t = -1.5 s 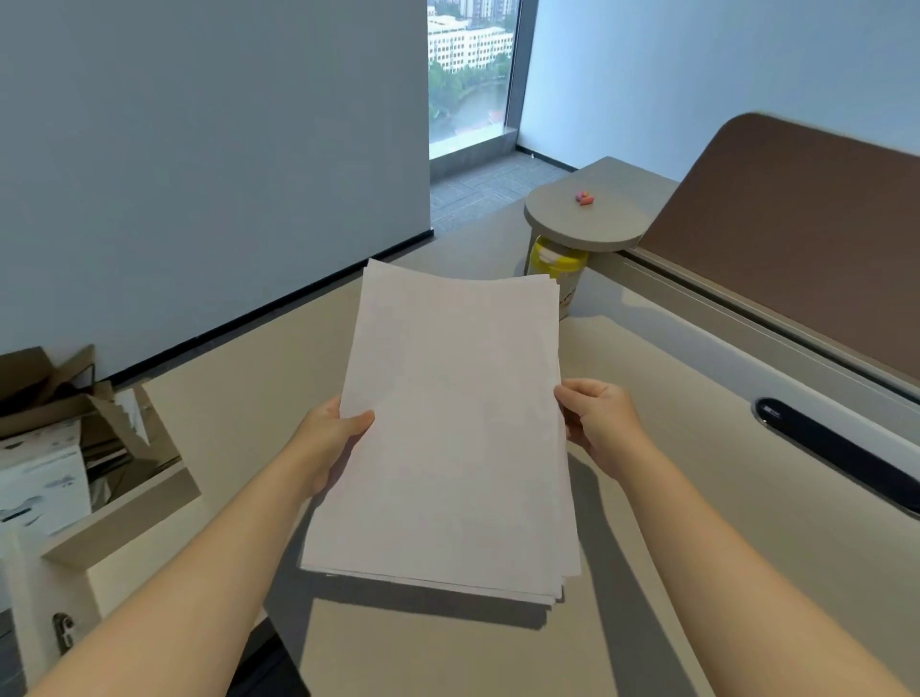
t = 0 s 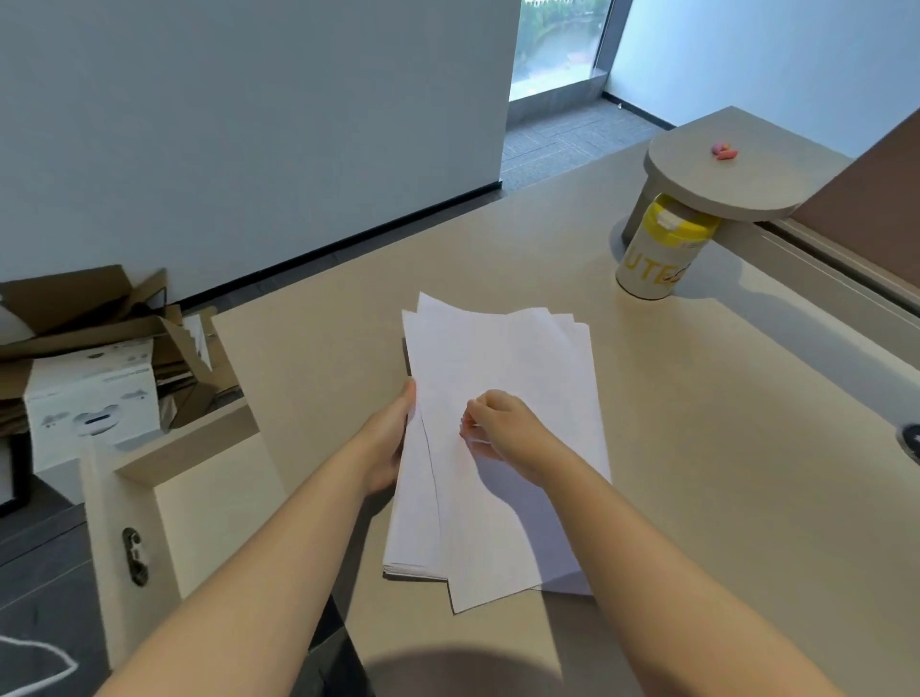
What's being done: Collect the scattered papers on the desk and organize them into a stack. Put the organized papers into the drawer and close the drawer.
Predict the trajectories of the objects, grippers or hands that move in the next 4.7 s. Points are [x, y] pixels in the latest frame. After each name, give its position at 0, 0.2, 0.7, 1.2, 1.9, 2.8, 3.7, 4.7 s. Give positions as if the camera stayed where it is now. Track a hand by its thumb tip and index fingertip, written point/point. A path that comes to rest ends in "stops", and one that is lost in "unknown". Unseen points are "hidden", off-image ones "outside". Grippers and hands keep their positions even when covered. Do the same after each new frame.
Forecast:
stack of white papers: [499, 448] [494, 451] [482, 454] [476, 370] [455, 302] [412, 295] [509, 410] [47, 520]
left hand: [427, 378]/[461, 403] [432, 431]/[434, 414] [424, 419]/[430, 411] [393, 349]/[394, 320] [376, 276]/[362, 234] [379, 224]/[371, 238] [325, 456]/[317, 421] outside
right hand: [470, 407]/[473, 419] [511, 411]/[513, 390] [551, 426]/[561, 425] [554, 366]/[552, 349] [537, 284]/[548, 225] [505, 231]/[503, 221] [589, 430]/[588, 421] [294, 418]/[309, 399]

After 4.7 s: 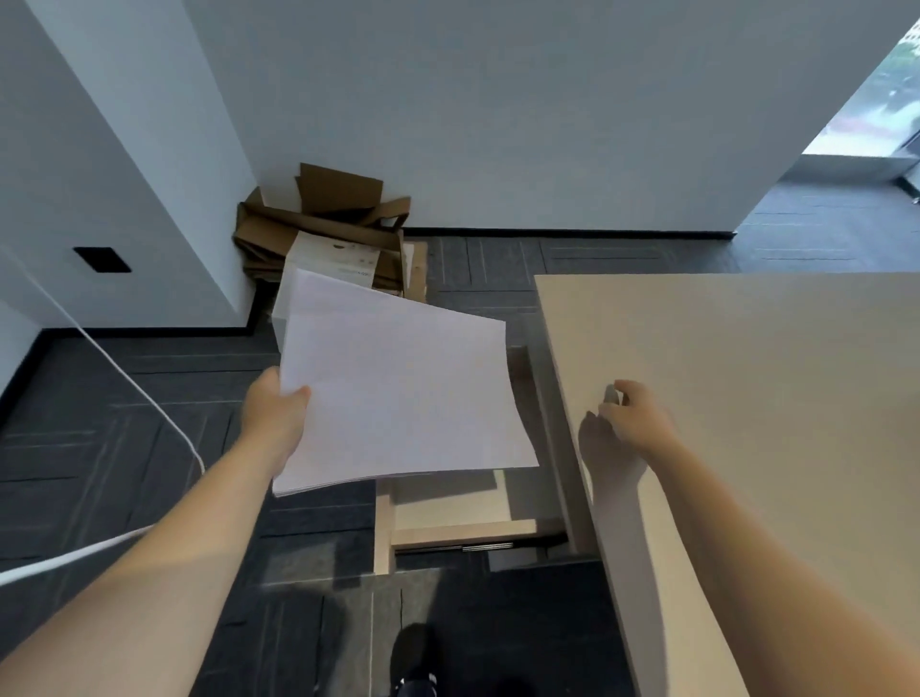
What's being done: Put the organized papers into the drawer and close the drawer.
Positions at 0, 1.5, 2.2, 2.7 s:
stack of white papers: [400, 388] [484, 461] [484, 461] hidden
light wooden drawer: [460, 486] [474, 456] [518, 456] [550, 472]
left hand: [301, 387]/[304, 374] [432, 454]/[410, 436] [465, 476]/[481, 477] [539, 466]/[546, 466]
right hand: [602, 404]/[606, 390] [602, 424]/[605, 390] [605, 438]/[605, 397] [608, 437]/[607, 396]

